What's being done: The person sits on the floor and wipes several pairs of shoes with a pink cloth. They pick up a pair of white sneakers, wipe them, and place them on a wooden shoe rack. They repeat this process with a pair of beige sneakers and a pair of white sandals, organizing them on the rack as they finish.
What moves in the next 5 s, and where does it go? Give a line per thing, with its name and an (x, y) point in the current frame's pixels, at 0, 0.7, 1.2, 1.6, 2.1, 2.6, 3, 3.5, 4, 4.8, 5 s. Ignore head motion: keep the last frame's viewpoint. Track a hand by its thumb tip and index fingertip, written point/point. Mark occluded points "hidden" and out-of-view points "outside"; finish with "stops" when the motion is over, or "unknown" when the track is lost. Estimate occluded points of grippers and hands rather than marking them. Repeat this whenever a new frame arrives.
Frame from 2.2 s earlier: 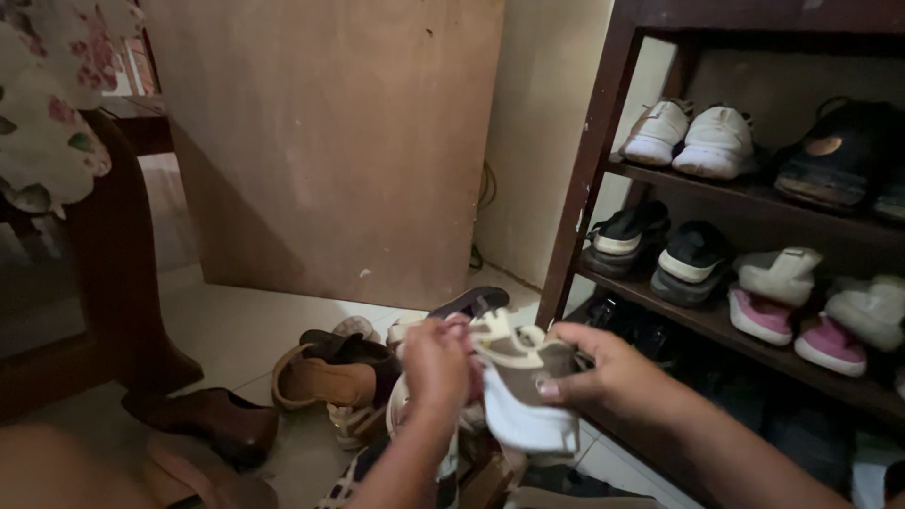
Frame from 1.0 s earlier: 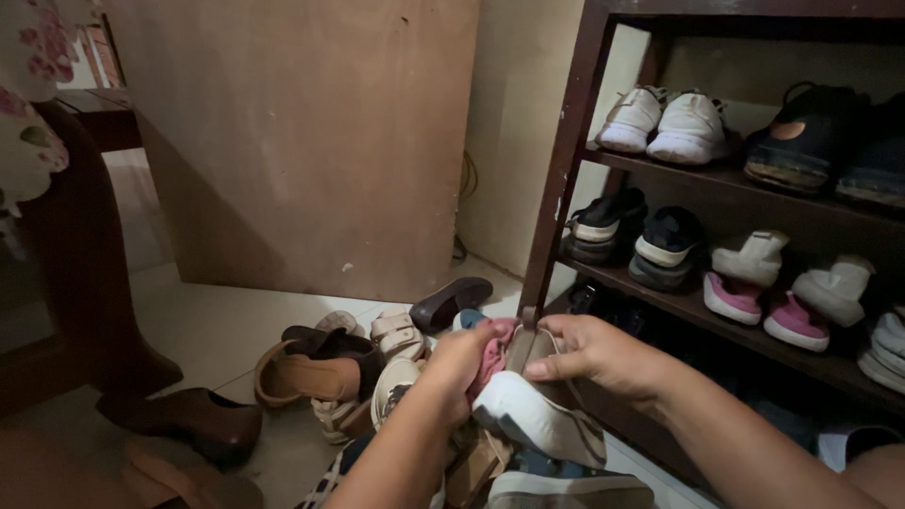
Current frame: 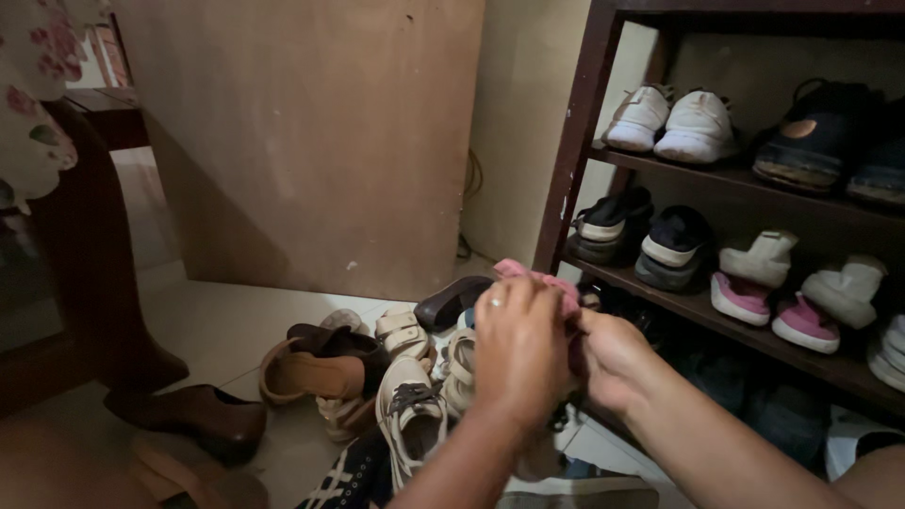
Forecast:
pink cloth: (549, 294) (544, 290) (532, 306) (494, 391) (496, 361) (482, 353) (455, 336) (441, 355) (464, 280) (429, 288) (455, 278)
beige and brown sneaker: (568, 370) (573, 325) (572, 336) (589, 280) (581, 282) (558, 297) (539, 322) (539, 310) (565, 314) (519, 326) (520, 336)
left hand: (564, 316)/(560, 293) (542, 307)/(543, 282) (536, 344)/(545, 319) (500, 389)/(509, 379) (506, 335)/(493, 316) (489, 323)/(466, 315) (465, 309)/(439, 295) (439, 333)/(435, 329) (497, 320)/(494, 282) (431, 302)/(431, 287) (464, 313)/(459, 282)
right hand: (568, 310)/(545, 312) (611, 290)/(577, 301) (604, 305)/(571, 310) (677, 265)/(634, 255) (672, 269)/(647, 265) (586, 297)/(589, 308) (556, 331)/(550, 338) (514, 349)/(520, 345) (522, 344)/(528, 336) (558, 321)/(544, 331) (564, 330)/(540, 340)

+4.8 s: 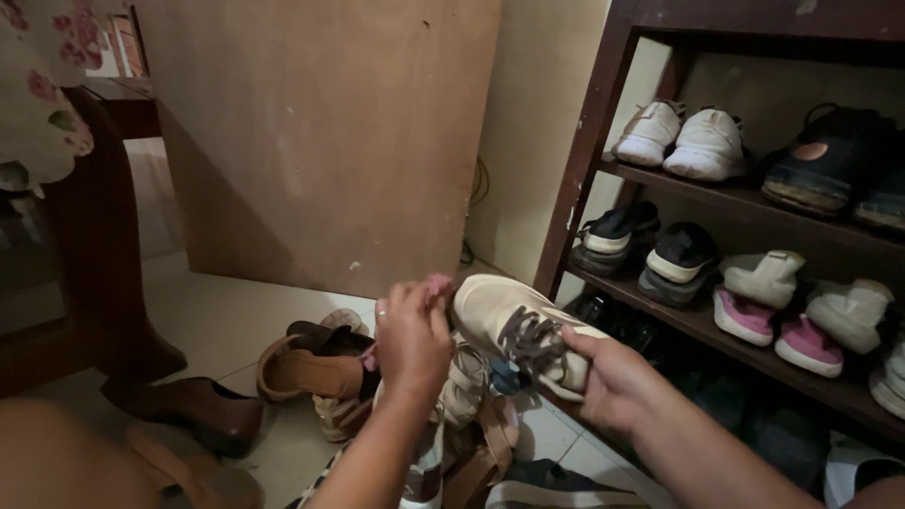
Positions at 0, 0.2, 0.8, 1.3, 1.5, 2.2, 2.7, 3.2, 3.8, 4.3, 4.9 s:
pink cloth: (437, 288) (462, 281) (521, 308) (538, 301) (550, 338) (541, 345) (529, 405) (508, 431) (545, 473) stops
beige and brown sneaker: (526, 332) (527, 342) (567, 308) (570, 302) (571, 296) (568, 310) (575, 309) (568, 313) (587, 421) (565, 446) (535, 448)
beige and brown sneaker: (426, 452) (426, 452) (426, 452) (426, 452) (426, 452) (426, 452) (426, 452) (426, 452) (426, 452) (426, 452) (415, 406)
left hand: (439, 303)/(439, 288) (472, 316)/(467, 284) (508, 284)/(507, 278) (543, 330)/(544, 307) (550, 355)/(551, 342) (532, 362)/(538, 343) (524, 430)/(534, 419) (509, 450)/(502, 439) (531, 434)/(529, 439) (435, 385)/(408, 372) (423, 455)/(396, 477)
right hand: (566, 330)/(551, 338) (572, 339)/(546, 347) (614, 326)/(588, 312) (593, 338)/(573, 322) (601, 331)/(579, 317) (596, 333)/(578, 319) (609, 337)/(589, 325) (614, 317)/(582, 312) (612, 385)/(592, 385) (594, 406)/(575, 424) (549, 420)/(549, 427)

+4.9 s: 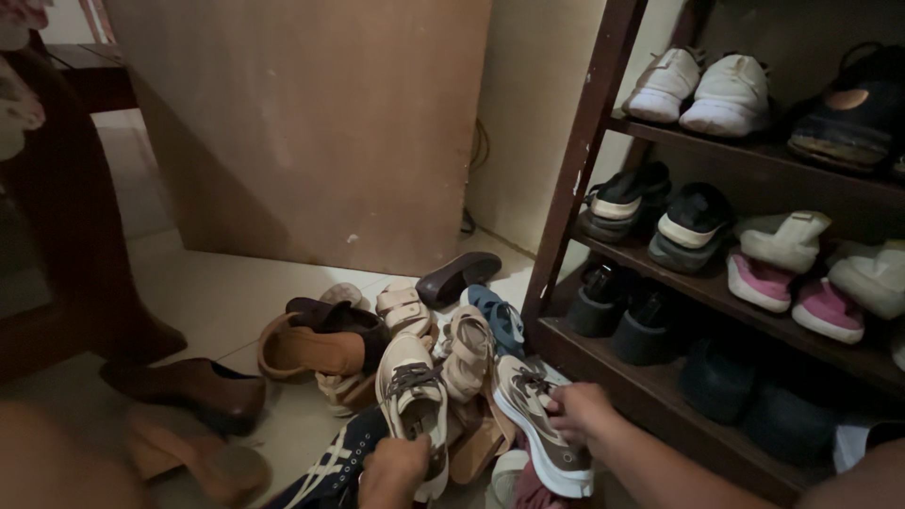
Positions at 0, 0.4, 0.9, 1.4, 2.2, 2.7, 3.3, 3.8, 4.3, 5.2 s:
beige and brown sneaker: (539, 421) (542, 418) (585, 417) (557, 396) (631, 248) (630, 224) (629, 214) (639, 217) (651, 213) (652, 261)
beige and brown sneaker: (412, 403) (411, 399) (416, 395) (419, 385) (560, 228) (568, 213) (571, 205) (577, 210) (589, 205) (602, 278)
left hand: (424, 435)/(398, 457) (424, 452)/(419, 461) (421, 441)/(420, 445) (432, 415)/(429, 420) (530, 298)/(499, 273) (541, 292)/(497, 262) (552, 289)/(507, 257) (557, 288)/(516, 262) (561, 285)/(537, 264) (567, 290)/(542, 312)
right hand: (553, 393)/(553, 400) (584, 424)/(572, 442) (568, 460)/(555, 456) (571, 417)/(557, 428) (616, 327)/(617, 316) (614, 315)/(630, 288) (623, 306)/(644, 271) (627, 303)/(658, 265) (602, 332)/(694, 257) (620, 333)/(697, 274)

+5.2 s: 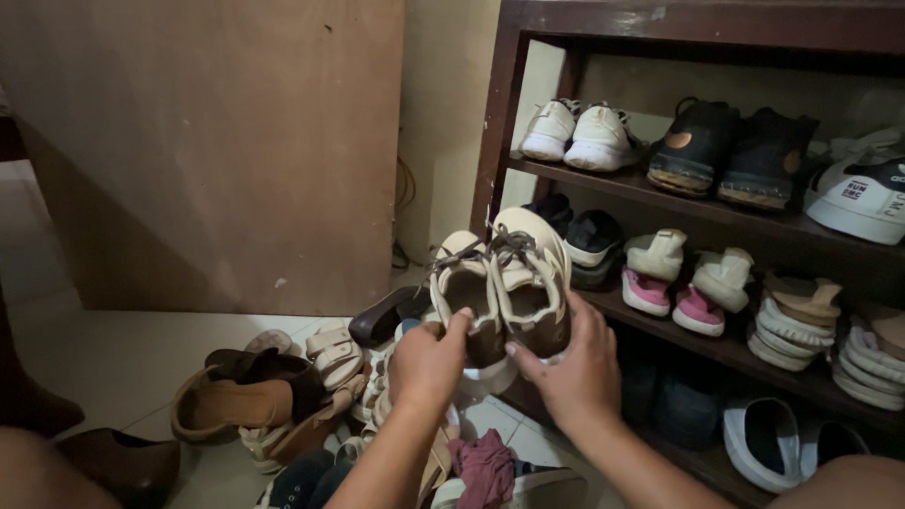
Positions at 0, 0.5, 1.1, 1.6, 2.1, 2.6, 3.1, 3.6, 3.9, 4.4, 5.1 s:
beige and brown sneaker: (532, 283) (520, 322) (542, 335) (554, 307) (555, 300) (576, 275) (595, 242) (644, 142) (664, 110) (710, 110) outside
beige and brown sneaker: (467, 300) (461, 337) (477, 292) (484, 279) (486, 281) (506, 257) (525, 217) (571, 124) (587, 98) (630, 99) outside
left hand: (464, 314)/(450, 337) (462, 323)/(442, 358) (513, 360)/(459, 318) (513, 349)/(463, 289) (516, 350)/(463, 288) (530, 328)/(477, 265) (550, 288)/(494, 227) (594, 163)/(540, 120) (609, 130)/(550, 94) (661, 127)/(593, 100) outside/(884, 134)
right hand: (512, 347)/(567, 290) (502, 369)/(554, 327) (523, 364)/(564, 349) (526, 350)/(580, 334) (526, 350)/(582, 328) (540, 336)/(603, 305) (556, 309)/(632, 270) (603, 180)/(680, 153) (620, 147)/(699, 112) (670, 149)/(765, 99) outside

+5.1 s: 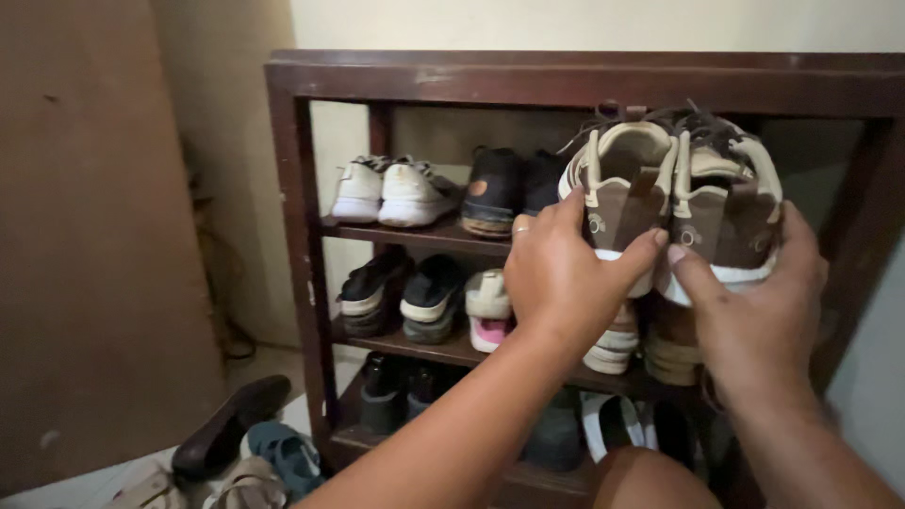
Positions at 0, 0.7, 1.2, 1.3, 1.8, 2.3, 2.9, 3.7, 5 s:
beige and brown sneaker: (718, 205) (795, 180) (797, 191) (792, 188) (772, 210) (766, 188) (761, 190) (759, 201) hidden
beige and brown sneaker: (619, 191) (641, 163) (638, 165) (637, 165) (634, 165) (635, 163) (630, 166) (632, 168) (738, 161)
left hand: (659, 239)/(579, 194) (672, 177)/(616, 184) (665, 180)/(615, 180) (663, 180)/(614, 180) (658, 181)/(612, 181) (658, 182)/(609, 178) (657, 187)/(606, 187) (658, 184)/(610, 185) (782, 190)/(704, 186)
right hand: (678, 255)/(777, 205) (790, 208)/(872, 166) (781, 210)/(859, 193) (774, 202)/(851, 193) (749, 228)/(822, 207) (738, 209)/(824, 167) (736, 208)/(814, 185) (757, 234)/(801, 167) (721, 250)/(771, 169)

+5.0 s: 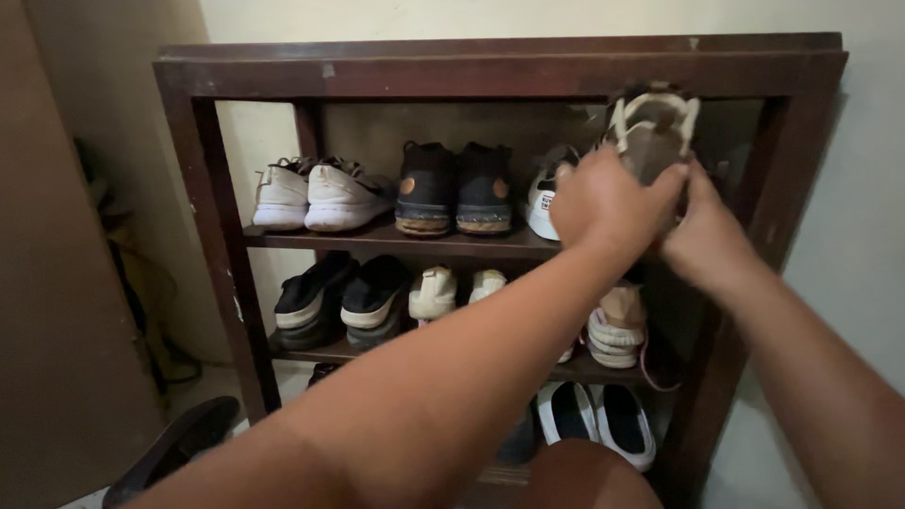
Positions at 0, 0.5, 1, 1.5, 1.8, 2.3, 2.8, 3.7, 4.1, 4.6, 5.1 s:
beige and brown sneaker: (651, 141) (669, 141) (667, 142) (662, 137) (657, 131) (639, 137) (651, 129) (656, 125) (637, 144) stops
left hand: (687, 169)/(620, 168) (715, 176)/(615, 130) (708, 184)/(642, 171) (685, 159)/(618, 134) (636, 156)/(607, 138) (594, 215)/(578, 185) (634, 172)/(654, 111) (645, 159)/(649, 124) (620, 198)/(617, 137) (561, 221)/(549, 193) (525, 216)/(524, 215)
right hand: (643, 230)/(685, 147) (643, 207)/(698, 163) (649, 211)/(694, 129) (652, 175)/(691, 115) (641, 155)/(694, 127) (622, 156)/(667, 143) (626, 169)/(657, 139) (626, 174)/(637, 158) (626, 188)/(652, 169) (637, 210)/(680, 171) (610, 221)/(651, 183)

